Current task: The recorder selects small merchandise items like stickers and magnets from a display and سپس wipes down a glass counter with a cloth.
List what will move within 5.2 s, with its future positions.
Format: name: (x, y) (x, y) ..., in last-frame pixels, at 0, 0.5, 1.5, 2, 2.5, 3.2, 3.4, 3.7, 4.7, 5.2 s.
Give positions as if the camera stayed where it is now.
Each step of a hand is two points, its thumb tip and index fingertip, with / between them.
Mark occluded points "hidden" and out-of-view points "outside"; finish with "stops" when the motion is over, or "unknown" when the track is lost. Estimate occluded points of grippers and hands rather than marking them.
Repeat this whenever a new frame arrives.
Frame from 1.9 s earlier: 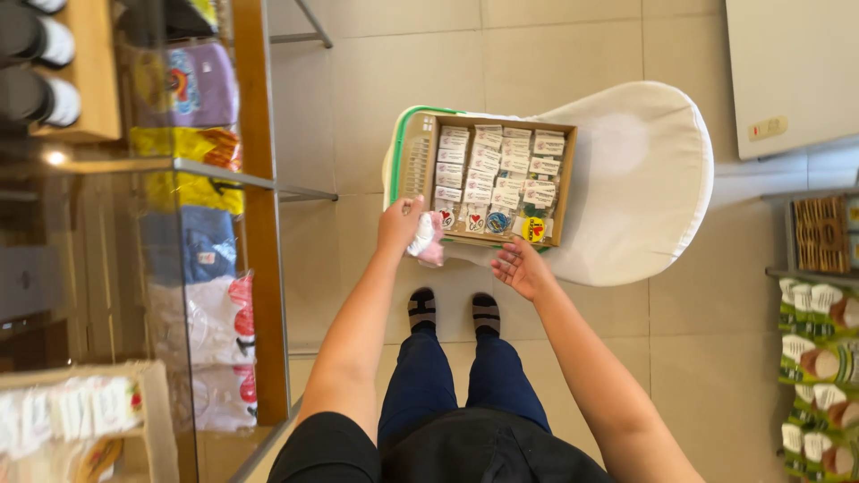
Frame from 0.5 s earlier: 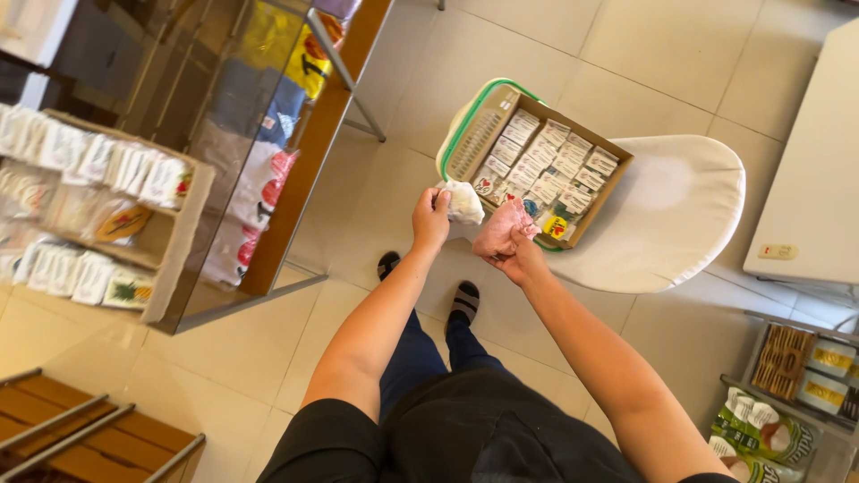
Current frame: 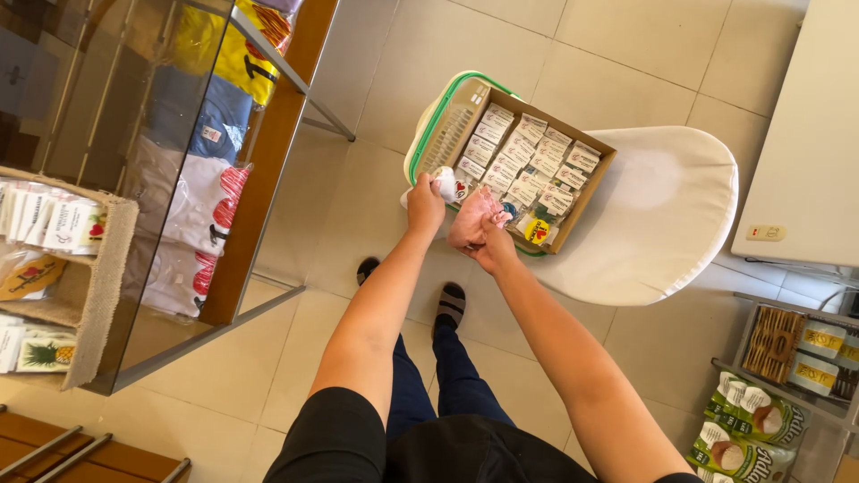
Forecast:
pink cloth: (475, 217) (468, 223) (380, 248) (250, 307) (180, 223) (195, 160) (199, 148) (164, 115) (185, 100) (209, 155)
left hand: (437, 182)/(434, 183) (420, 177)/(422, 174) (372, 265)/(356, 234) (250, 312)/(240, 290) (147, 243)/(125, 220) (247, 153)/(218, 137) (236, 136)/(202, 123) (194, 100)/(155, 81) (214, 98)/(184, 64) (241, 171)/(228, 135)
right hand: (489, 211)/(478, 217) (483, 216)/(475, 221) (395, 235)/(383, 243) (254, 308)/(271, 250) (193, 203)/(207, 188) (238, 142)/(180, 135) (252, 126)/(187, 114) (216, 98)/(153, 82) (240, 95)/(196, 64) (268, 151)/(233, 134)

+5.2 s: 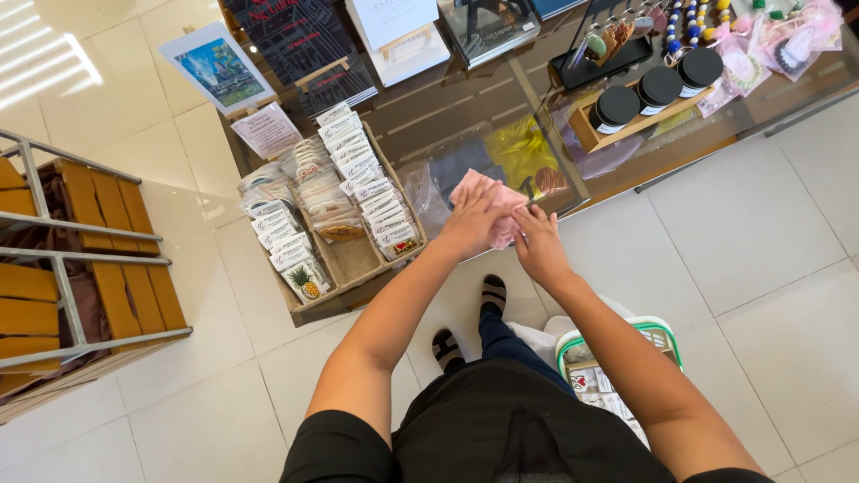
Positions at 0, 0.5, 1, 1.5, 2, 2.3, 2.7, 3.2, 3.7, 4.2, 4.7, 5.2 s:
pink cloth: (487, 205) (465, 202) (458, 165) (449, 120) (478, 117) (488, 127) (516, 110) (537, 86) (516, 89) (549, 133) (521, 131) (548, 164)
left hand: (493, 230)/(509, 210) (488, 220)/(472, 194) (474, 176)/(458, 154) (470, 139)/(445, 102) (488, 144)/(486, 104) (520, 144)/(499, 116) (540, 126)/(528, 97) (555, 105)/(552, 76) (529, 112)/(531, 82) (545, 150)/(570, 134) (518, 150)/(539, 129) (558, 188)/(564, 161)
right hand: (516, 238)/(510, 211) (496, 229)/(487, 203) (493, 192)/(475, 166) (497, 139)/(486, 116) (519, 135)/(511, 109) (555, 162)/(555, 132) (577, 160)/(580, 131) (592, 157)/(590, 129) (589, 177)/(592, 151) (579, 173)/(591, 152) (585, 171)/(586, 144) (606, 180)/(615, 158)

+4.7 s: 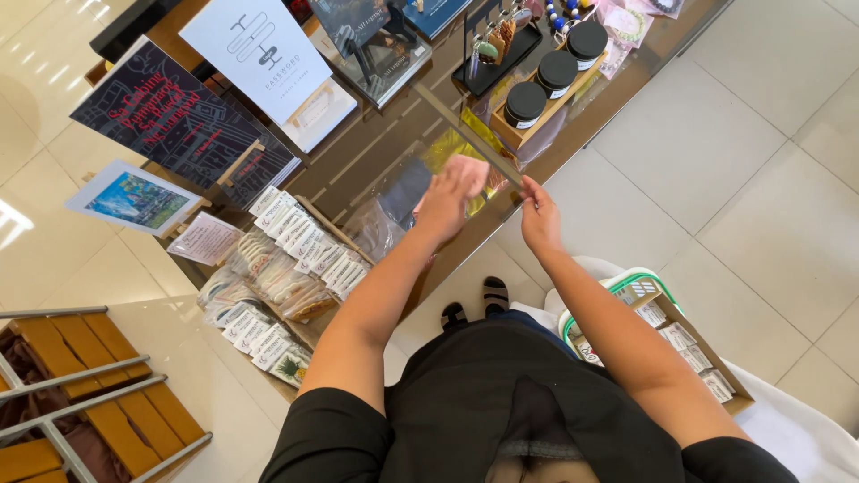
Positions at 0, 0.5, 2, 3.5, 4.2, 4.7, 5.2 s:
pink cloth: (459, 180) (495, 202) (413, 191) (411, 177) (400, 236) (376, 240) (412, 261)
left hand: (462, 198)/(475, 173) (511, 223)/(509, 194) (435, 194)/(416, 176) (430, 184)/(417, 162) (421, 249)/(412, 221) (395, 253)/(381, 229) (425, 278)/(417, 256)
right hand: (530, 201)/(524, 177) (554, 201)/(556, 177) (483, 213)/(465, 192) (493, 193)/(487, 178) (464, 243)/(455, 230) (458, 257)/(449, 244) (471, 258)/(462, 246)

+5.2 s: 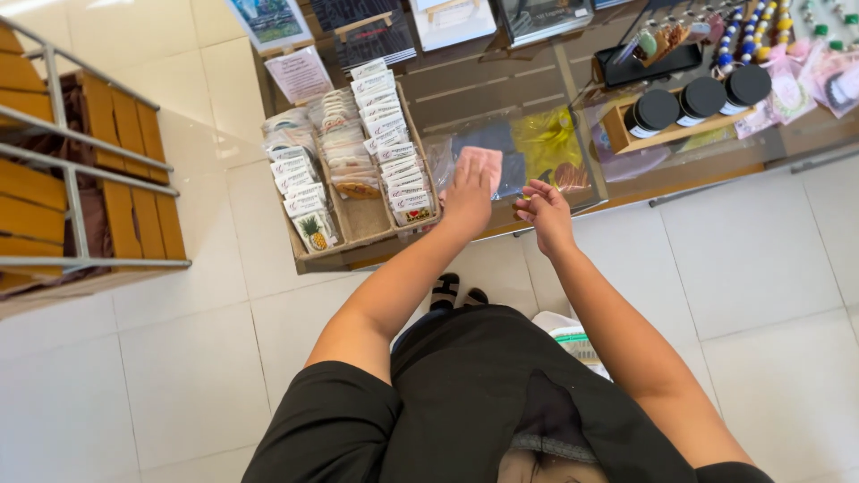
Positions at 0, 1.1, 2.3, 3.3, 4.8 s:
pink cloth: (478, 172) (461, 236) (314, 247) (365, 243) (380, 122)
burlap tray of packaged magnets: (350, 161) (350, 161) (375, 137) (423, 133) (502, 74)
left hand: (481, 194)/(484, 170) (465, 256)/(480, 246) (309, 216)/(301, 210) (362, 221)/(349, 182) (377, 109)/(377, 86)
right hand: (535, 198)/(532, 183) (497, 203)/(493, 185) (468, 183)/(476, 175) (503, 194)/(517, 182) (484, 169)/(485, 160)

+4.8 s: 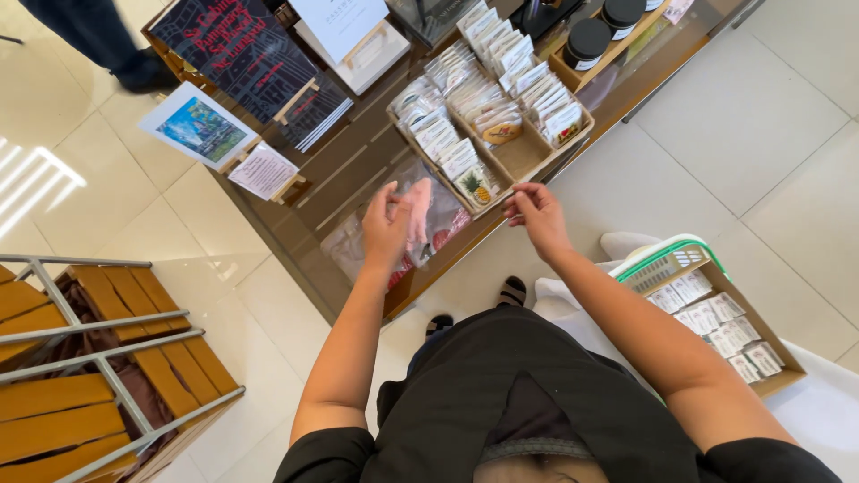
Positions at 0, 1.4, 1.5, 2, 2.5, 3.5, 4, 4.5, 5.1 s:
pink cloth: (416, 212) (363, 191) (377, 201) (376, 262) (320, 212) (358, 203) (369, 144) (389, 112) (418, 189)
left hand: (409, 204)/(396, 187) (376, 214)/(379, 187) (389, 227)/(393, 199) (382, 289)/(389, 268) (338, 235)/(333, 209) (364, 233)/(369, 205) (383, 173)/(378, 141) (397, 138)/(398, 110) (405, 204)/(410, 177)
right hand: (520, 194)/(515, 188) (439, 264)/(440, 251) (431, 269)/(433, 255) (418, 277)/(416, 262) (383, 267)/(381, 254) (391, 252)/(396, 243) (399, 224)/(400, 218) (407, 219)/(409, 209) (422, 229)/(425, 220)

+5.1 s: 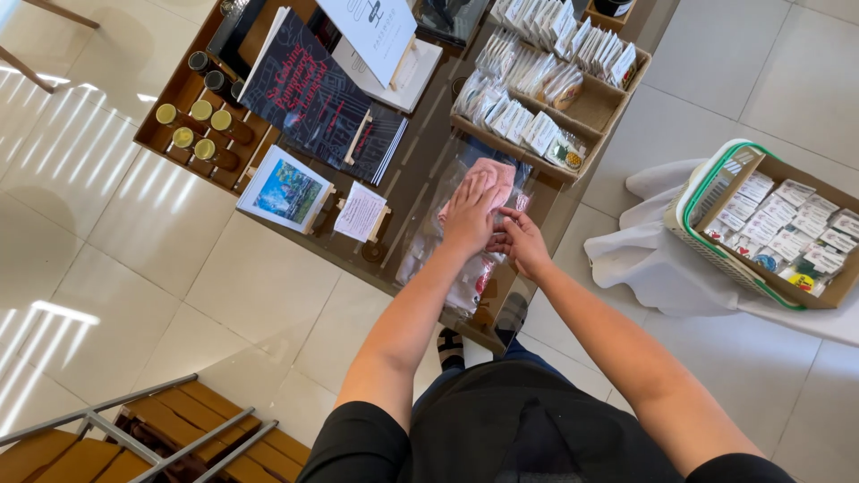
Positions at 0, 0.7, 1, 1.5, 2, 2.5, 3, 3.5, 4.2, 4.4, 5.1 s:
pink cloth: (483, 185) (489, 261) (438, 244) (474, 294) (450, 292) (368, 282) (325, 267) (342, 258) (377, 263) (411, 271) (454, 226)
small text card on mini easel: (361, 213) (361, 213) (361, 213) (361, 213) (361, 213) (361, 213) (361, 213) (366, 226) (420, 231) (441, 233) (497, 224)
left hand: (476, 203)/(471, 177) (494, 291)/(505, 270) (444, 271)/(452, 247) (484, 316)/(490, 299) (447, 319)/(458, 302) (373, 307)/(380, 286) (323, 291)/(331, 269) (348, 285)/(351, 261) (383, 295)/(387, 272) (412, 301)/(422, 277) (452, 247)/(458, 227)
right hand: (508, 218)/(504, 209) (540, 271)/(537, 265) (514, 288)/(512, 280) (512, 294)/(511, 286) (509, 297)/(505, 290) (482, 298)/(478, 291) (404, 256)/(409, 249) (393, 232)/(402, 225) (445, 238)/(454, 233) (462, 239)/(471, 234) (509, 231)/(516, 223)

